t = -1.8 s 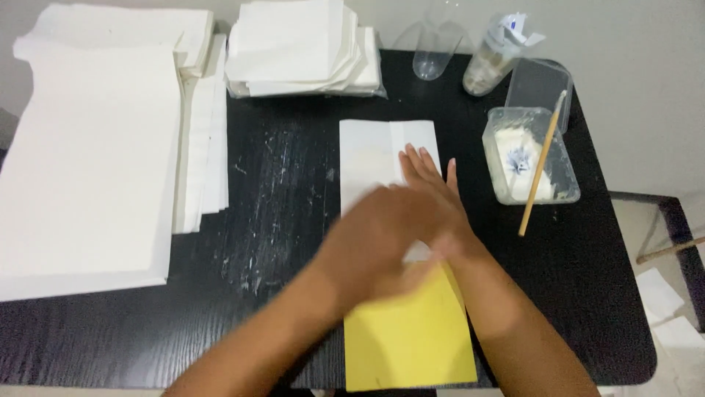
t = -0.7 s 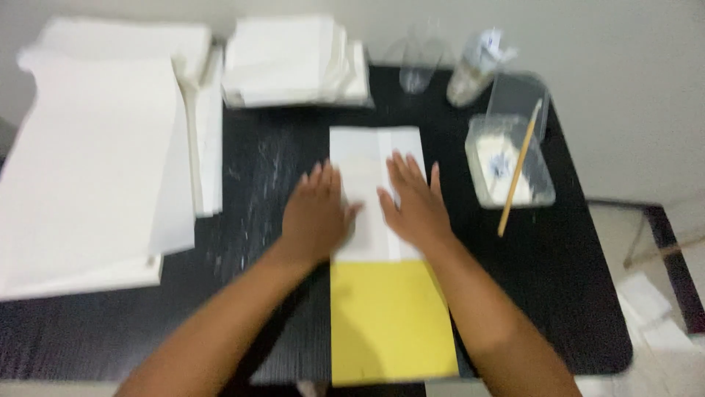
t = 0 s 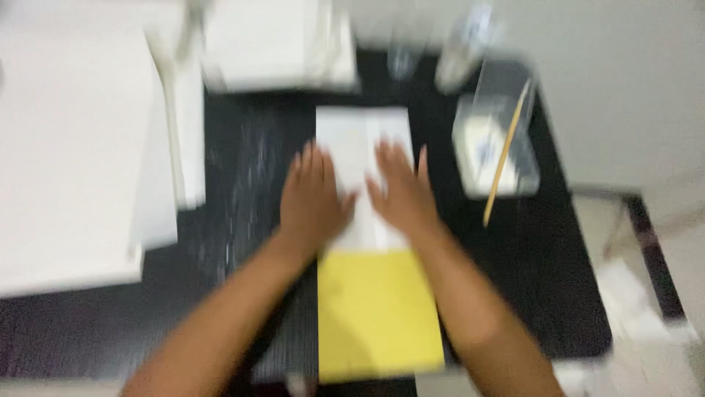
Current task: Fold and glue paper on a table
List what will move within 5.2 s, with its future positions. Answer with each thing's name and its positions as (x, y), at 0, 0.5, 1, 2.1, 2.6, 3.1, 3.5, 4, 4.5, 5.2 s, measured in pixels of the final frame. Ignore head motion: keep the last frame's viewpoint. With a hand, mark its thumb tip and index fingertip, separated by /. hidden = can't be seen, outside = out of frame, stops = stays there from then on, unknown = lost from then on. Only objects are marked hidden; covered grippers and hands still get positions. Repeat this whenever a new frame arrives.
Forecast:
folded white paper sheet: (361, 176) (358, 190) (360, 177) (360, 178) (362, 187) (361, 191) (363, 186) (361, 191) (363, 176) (367, 182)
left hand: (358, 198)/(326, 161) (626, 284)/(630, 252) outside (336, 215)/(344, 149) (346, 222)/(349, 147) (347, 193)/(344, 139) (347, 179)/(339, 134) (345, 183)/(339, 155) (374, 221)/(353, 172) (347, 202)/(347, 165)
right hand: (366, 182)/(375, 152) (365, 180)/(374, 148) (368, 184)/(375, 152) (372, 172)/(371, 145) (371, 173)/(370, 147) (372, 175)/(369, 148) (371, 174)/(369, 146) (371, 175)/(369, 149) (371, 172)/(370, 147) (378, 171)/(381, 145)

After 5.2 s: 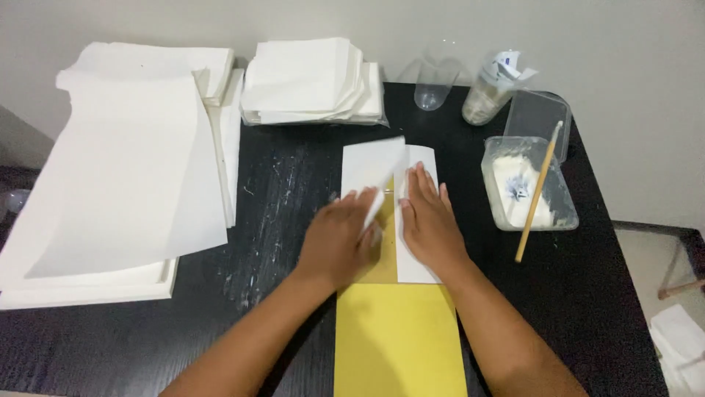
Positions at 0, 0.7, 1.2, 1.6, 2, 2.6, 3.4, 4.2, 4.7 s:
folded white paper sheet: (394, 204) (345, 206) (354, 202) (346, 200) stops
long wooden glue brush: (539, 191) (539, 191) (539, 191) (539, 191) (539, 191) (565, 181) (639, 166) (628, 169) (657, 159)
left hand: (372, 225)/(374, 187) (287, 230)/(292, 210) (386, 225)/(383, 188) (399, 218)/(405, 189) (413, 229)/(406, 194) stops
right hand: (405, 194)/(410, 167) (397, 197)/(406, 170) (400, 203)/(409, 173) (413, 192)/(415, 164) (581, 177)/(563, 158) (559, 169)/(552, 158) (579, 170)/(589, 167) (588, 171)/(597, 157) (566, 177)/(569, 171)

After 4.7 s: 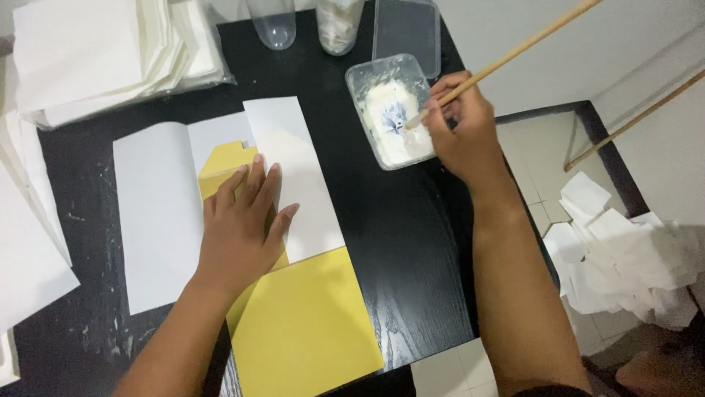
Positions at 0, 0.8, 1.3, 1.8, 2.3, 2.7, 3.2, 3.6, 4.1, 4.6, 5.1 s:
long wooden glue brush: (504, 61) (502, 46) (471, 117) (470, 113) (480, 84) (472, 79) (440, 71) (474, 125) (484, 152) (189, 118) (169, 153)
clear plastic glue tub: (393, 111) (393, 111) (395, 111) (396, 107) (381, 121) (375, 123) (372, 121) (377, 124) stops
left hand: (291, 210)/(278, 170) (293, 209)/(277, 170) (294, 208)/(277, 171) (296, 209)/(278, 175) (298, 207)/(282, 176) (297, 208)/(282, 176) (294, 208)/(280, 175) (295, 207)/(282, 176) (211, 210)/(209, 178) (136, 224)/(131, 201) (132, 228)/(128, 201)
right hand: (431, 103)/(431, 96) (420, 101)/(428, 97) (412, 108)/(409, 113) (418, 102)/(409, 104) (402, 114)/(397, 116) (394, 112)/(392, 111) (389, 111)/(395, 110) (400, 109)/(394, 113) (382, 142)/(390, 138) (135, 176)/(146, 169) (130, 246)/(110, 228)

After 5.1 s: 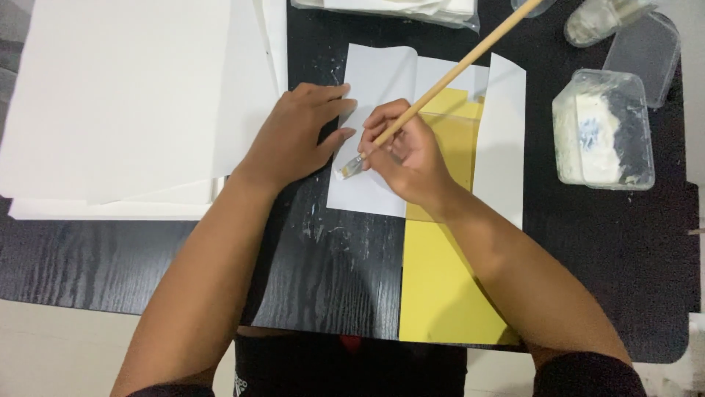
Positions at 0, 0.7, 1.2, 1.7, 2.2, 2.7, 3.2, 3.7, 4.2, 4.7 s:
long wooden glue brush: (446, 79) (427, 89) (410, 87) (408, 87) (420, 80) (393, 96) (459, 71) (452, 69) (474, 89) (478, 93)
left hand: (348, 130)/(352, 104) (350, 128)/(351, 104) (350, 130)/(351, 104) (348, 128)/(350, 105) (346, 127)/(351, 103) (345, 128)/(351, 104) (348, 126)/(352, 105) (348, 126)/(351, 103) (348, 127)/(350, 104) (335, 118)/(349, 104)
right hand: (364, 148)/(365, 126) (355, 162)/(356, 147) (350, 166)/(354, 151) (353, 166)/(353, 141) (352, 158)/(353, 137) (348, 173)/(345, 144) (361, 145)/(363, 126) (362, 155)/(362, 135) (368, 142)/(370, 125) (368, 153)/(369, 136)

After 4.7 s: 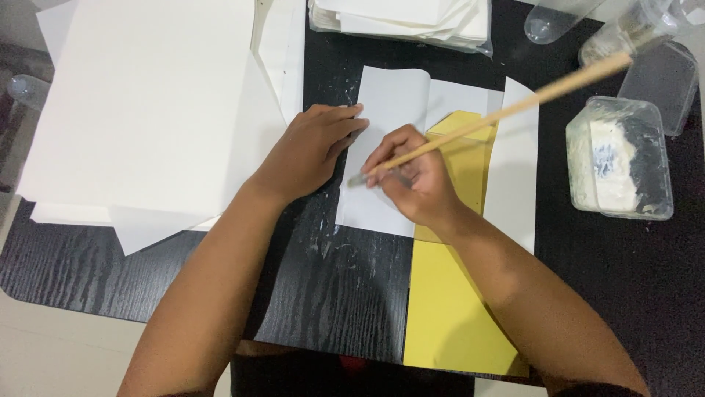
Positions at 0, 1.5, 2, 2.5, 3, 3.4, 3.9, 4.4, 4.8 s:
long wooden glue brush: (489, 119) (438, 54) (423, 68) (433, 60) (524, 5) (533, 5) outside outside (491, 2)
left hand: (347, 138)/(362, 125) (445, 286)/(459, 224) (448, 286)/(454, 213) (448, 283)/(453, 213) (442, 265)/(455, 210) (440, 263)/(454, 210) (439, 264)/(456, 210) (443, 254)/(450, 201) (411, 211)/(407, 170)
right hand: (378, 173)/(380, 157) (390, 92)/(399, 82) (364, 129)/(375, 127) (367, 130)/(376, 125) (432, 55)/(447, 51) (412, 78)/(413, 77) (448, 99)/(444, 77) (429, 96)/(421, 73) (405, 57)/(408, 47)

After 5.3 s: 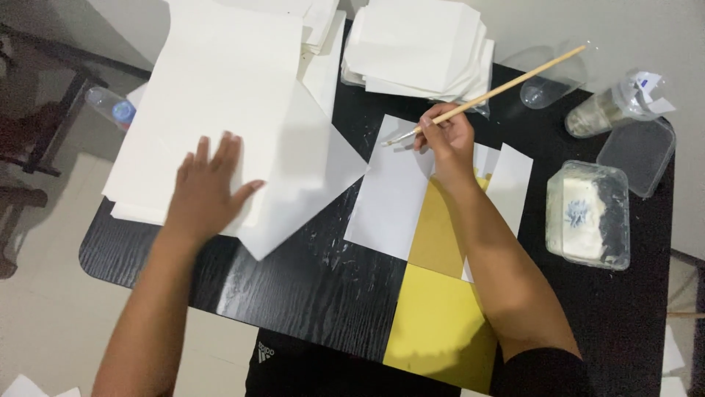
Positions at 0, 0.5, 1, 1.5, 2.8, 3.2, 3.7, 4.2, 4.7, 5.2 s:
long wooden glue brush: (485, 96) (479, 95) (476, 97) (477, 99) (442, 118) (467, 106) (434, 92) (455, 90) (474, 107) (448, 91)
large white paper sheet: (314, 176) (289, 163) (282, 170) (294, 167) (282, 177) stops
left hand: (262, 181)/(236, 141) (197, 141)/(191, 118) (251, 151)/(236, 113) (281, 157)/(283, 126) (433, 287)/(433, 234) stops
right hand: (423, 118)/(427, 115) (418, 122)/(422, 118) (415, 124)/(419, 120) (407, 131)/(410, 125) (382, 173)/(378, 168) (393, 155)/(393, 142) (385, 150)/(385, 141) (393, 143)/(393, 131) (399, 131)/(398, 124) (391, 138)/(396, 133)

